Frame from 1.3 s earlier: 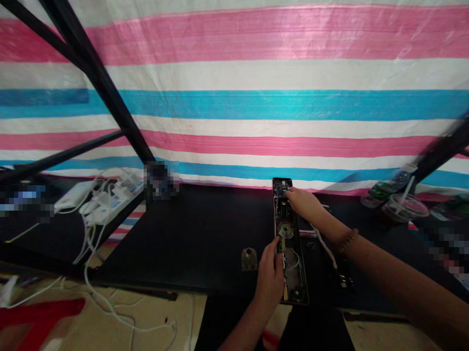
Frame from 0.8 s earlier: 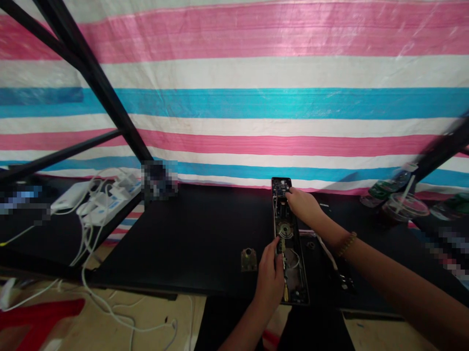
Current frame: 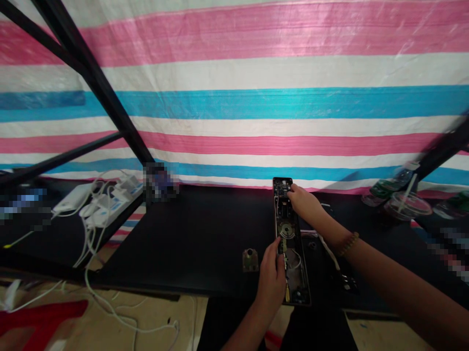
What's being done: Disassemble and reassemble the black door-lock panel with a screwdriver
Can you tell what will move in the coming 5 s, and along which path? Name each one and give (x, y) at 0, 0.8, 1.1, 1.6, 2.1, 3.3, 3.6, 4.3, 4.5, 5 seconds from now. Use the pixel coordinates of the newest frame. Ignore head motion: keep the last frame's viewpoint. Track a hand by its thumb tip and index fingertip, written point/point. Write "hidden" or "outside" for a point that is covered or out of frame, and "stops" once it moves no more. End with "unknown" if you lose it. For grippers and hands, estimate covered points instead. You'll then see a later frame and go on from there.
left hand: (280, 254)/(281, 239) (281, 255)/(281, 239) (281, 254)/(281, 239) (281, 254)/(281, 239) (280, 253)/(280, 238) (280, 253)/(281, 238) (281, 255)/(281, 240) (281, 256)/(280, 239) (281, 254)/(278, 237) (251, 246)/(250, 238)
right hand: (292, 198)/(290, 201) (291, 199)/(287, 200) (290, 199)/(288, 202) (290, 198)/(288, 199) (291, 195)/(288, 198) (292, 197)/(288, 199) (291, 197)/(288, 199) (289, 197)/(286, 199) (292, 199)/(286, 195) (329, 239)/(321, 233)

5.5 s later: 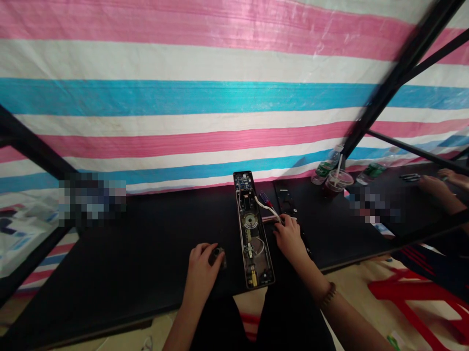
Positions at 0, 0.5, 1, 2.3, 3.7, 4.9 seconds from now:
small brass-colored metal plate: (218, 256) (231, 244) (252, 227) stops
black lock cover plate: (289, 209) (289, 209) (289, 209) (289, 209) (289, 209) (290, 220)
white lock cable: (277, 216) (282, 232) (282, 232) hidden (269, 229) (254, 230)
left hand: (221, 251)/(218, 245) (228, 237)/(227, 232) (254, 218)/(255, 213) (246, 255)/(241, 239) (270, 243)/(267, 235) (258, 269)/(260, 253)
right hand: (277, 231)/(274, 228) (250, 221)/(247, 218) (267, 225)/(263, 213) (243, 210)/(242, 210) (275, 263)/(264, 248) (304, 251)/(303, 248)

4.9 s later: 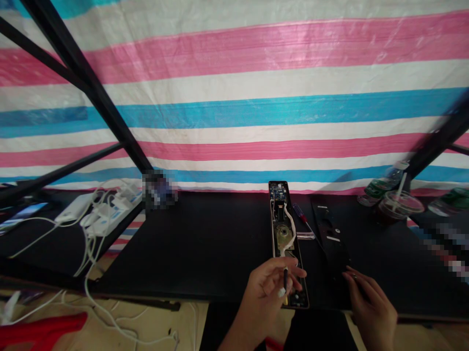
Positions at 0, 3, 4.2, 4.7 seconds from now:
black lock cover plate: (331, 239) (293, 240) (287, 234) (286, 233)
white lock cable: (292, 240) (298, 247) stops
left hand: (297, 280)/(298, 266) (295, 331)/(306, 310) (280, 248)/(272, 234) (284, 254)/(272, 234)
right hand: (347, 279)/(345, 275) (300, 288)/(303, 275) (295, 284)/(297, 262) (292, 278)/(289, 275)

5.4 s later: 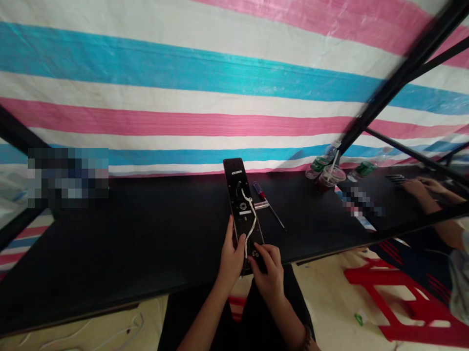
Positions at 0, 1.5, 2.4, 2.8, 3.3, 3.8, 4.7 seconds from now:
red and purple screwdriver: (262, 196) (304, 185) (310, 263) (311, 247) (289, 213) (280, 177) (273, 142)
left hand: (242, 233)/(232, 216) (211, 218)/(213, 219) (227, 251)/(226, 251) (213, 251)/(210, 251) (232, 225)/(233, 219) (239, 215)/(239, 203) (232, 165)/(226, 165)
right hand: (255, 256)/(253, 245) (299, 188)/(297, 187) (291, 259)/(281, 251) (295, 244)/(285, 243) (283, 209)/(280, 213) (270, 175)/(262, 180) (265, 141)/(258, 149)

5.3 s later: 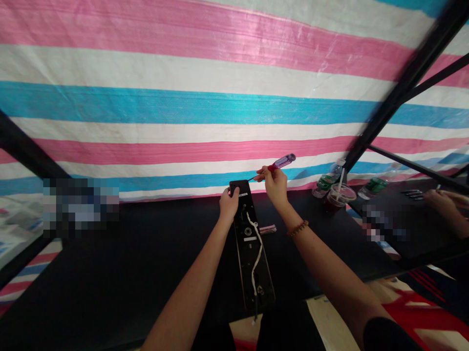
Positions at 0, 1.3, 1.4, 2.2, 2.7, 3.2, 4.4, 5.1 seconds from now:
red and purple screwdriver: (270, 169) (261, 158) (261, 156) (255, 159) (257, 157) (255, 161) (271, 170) (332, 291)
right hand: (264, 165)/(260, 172) (251, 159)/(253, 163) (251, 160)/(253, 163) (247, 165)/(248, 168) (250, 164)/(248, 166) (246, 167)/(247, 168) (261, 170)/(261, 176) (309, 274)/(302, 272)

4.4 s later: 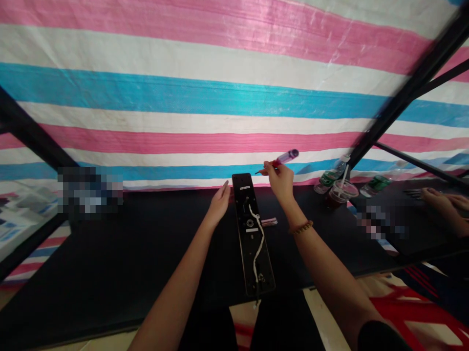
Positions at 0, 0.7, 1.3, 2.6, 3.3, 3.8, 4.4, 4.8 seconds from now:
red and purple screwdriver: (275, 164) (330, 280) (316, 287) (299, 250) (259, 231) (255, 235) (260, 229) (260, 233)
right hand: (264, 164)/(264, 170) (309, 265)/(301, 263) (291, 284)/(280, 283) (280, 243)/(267, 249) (248, 238)/(244, 238) (248, 241)/(245, 239) (252, 239)/(250, 234) (254, 238)/(251, 233)

